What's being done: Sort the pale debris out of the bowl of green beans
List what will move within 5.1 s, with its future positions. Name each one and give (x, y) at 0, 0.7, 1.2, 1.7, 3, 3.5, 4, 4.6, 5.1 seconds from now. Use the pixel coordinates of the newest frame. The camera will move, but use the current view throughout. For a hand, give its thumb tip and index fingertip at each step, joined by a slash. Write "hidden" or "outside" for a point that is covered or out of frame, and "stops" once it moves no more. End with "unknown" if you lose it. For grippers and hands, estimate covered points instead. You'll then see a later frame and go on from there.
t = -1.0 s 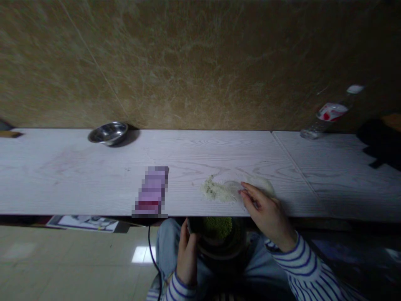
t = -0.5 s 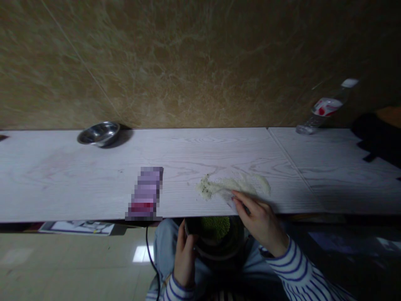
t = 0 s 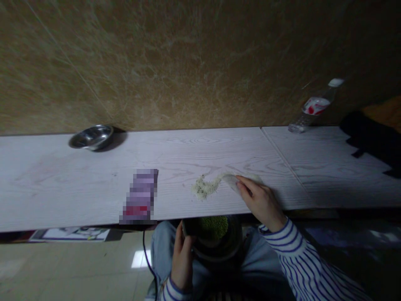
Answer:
clear plastic scraper: (232, 182) (243, 177) (242, 173) (240, 176) (242, 183) (244, 179) (261, 179) (251, 183) (239, 181)
right hand: (241, 184)/(234, 176) (250, 179)/(243, 172) (252, 174)/(246, 167) (247, 175)/(241, 169) (251, 183)/(244, 176) (251, 179)/(245, 172) (268, 179)/(263, 172) (257, 181)/(251, 174) (247, 181)/(241, 173)

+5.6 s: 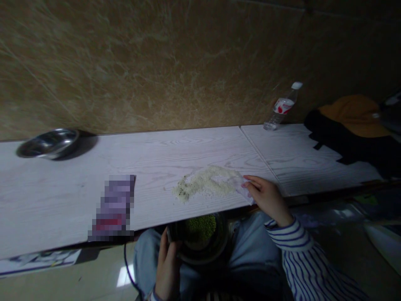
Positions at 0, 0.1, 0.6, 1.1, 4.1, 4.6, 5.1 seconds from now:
steel bowl of green beans: (198, 237) (198, 238) (197, 238) (195, 238) (196, 237) (191, 239) (186, 241)
clear plastic scraper: (242, 188) (234, 186) (224, 184) (219, 178) (230, 182) (212, 180) (200, 182)
pile of pale rice grains: (207, 181) (205, 181) (201, 182) (200, 183) (203, 183) (197, 185) (194, 186)
right hand: (245, 183)/(240, 178) (239, 184)/(234, 177) (230, 181)/(224, 175) (225, 175)/(220, 169) (235, 179)/(230, 173) (217, 179)/(212, 172) (207, 179)/(202, 174)

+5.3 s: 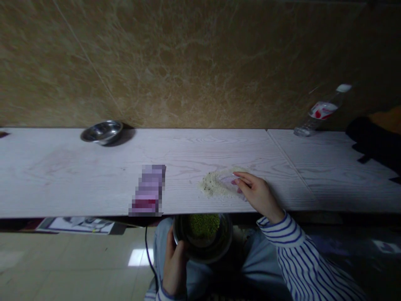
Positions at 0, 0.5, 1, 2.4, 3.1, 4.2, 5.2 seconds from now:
clear plastic scraper: (230, 182) (230, 182) (218, 182) (214, 190) (214, 202) (218, 196) (215, 198)
left hand: (181, 234)/(176, 221) (184, 237)/(177, 221) (183, 240)/(175, 223) (184, 240)/(177, 222) (184, 241)/(177, 223) stops
right hand: (236, 182)/(230, 175) (237, 181)/(231, 174) (224, 182)/(217, 177) (221, 188)/(213, 183) (222, 199)/(214, 194) (225, 195)/(219, 190) (223, 196)/(217, 190)

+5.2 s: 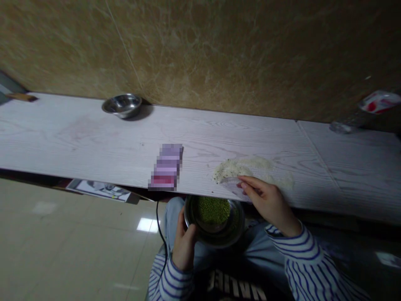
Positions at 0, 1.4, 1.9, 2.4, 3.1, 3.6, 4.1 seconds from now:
steel bowl of green beans: (214, 218) (208, 223) hidden hidden (214, 225) stops
clear plastic scraper: (232, 185) (228, 191) (245, 189) (255, 189) (236, 180) (234, 183) (237, 187)
left hand: (195, 221)/(189, 204) (187, 229)/(181, 209) unknown
right hand: (243, 184)/(235, 178) (240, 190)/(230, 185) (260, 190)/(252, 183) (262, 189)/(256, 179) (246, 181)/(239, 173) (242, 184)/(235, 176) (246, 187)/(239, 179)

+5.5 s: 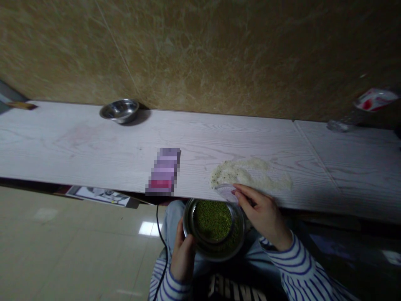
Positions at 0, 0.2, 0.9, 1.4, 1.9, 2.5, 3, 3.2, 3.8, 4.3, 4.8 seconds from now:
clear plastic scraper: (228, 192) (236, 189) (226, 192) (224, 189) (219, 189) (239, 185) (229, 183) (232, 185) (225, 188) (221, 190) (223, 193)
right hand: (237, 193)/(230, 185) (244, 190)/(237, 183) (236, 192)/(229, 184) (234, 190)/(227, 183) (229, 190)/(222, 183) (247, 185)/(240, 178) (236, 183)/(229, 176) (239, 185)/(232, 178) (235, 188)/(227, 181) (232, 190)/(224, 183) (233, 192)/(226, 186)

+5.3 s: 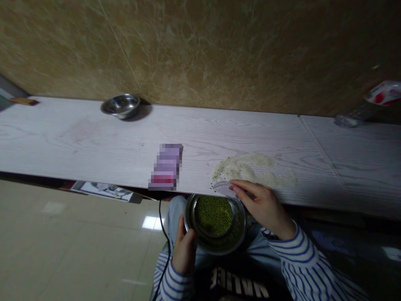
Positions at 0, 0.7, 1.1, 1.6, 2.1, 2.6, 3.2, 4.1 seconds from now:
clear plastic scraper: (226, 189) (223, 183) (218, 186) (223, 186) (236, 179) (231, 182) (233, 185) (226, 185)
right hand: (236, 188)/(228, 183) (232, 183)/(224, 177) (228, 185)/(219, 180) (233, 187)/(226, 180) (245, 180)/(237, 173) (240, 182)/(232, 175) (241, 185)/(234, 178) (235, 186)/(227, 179)

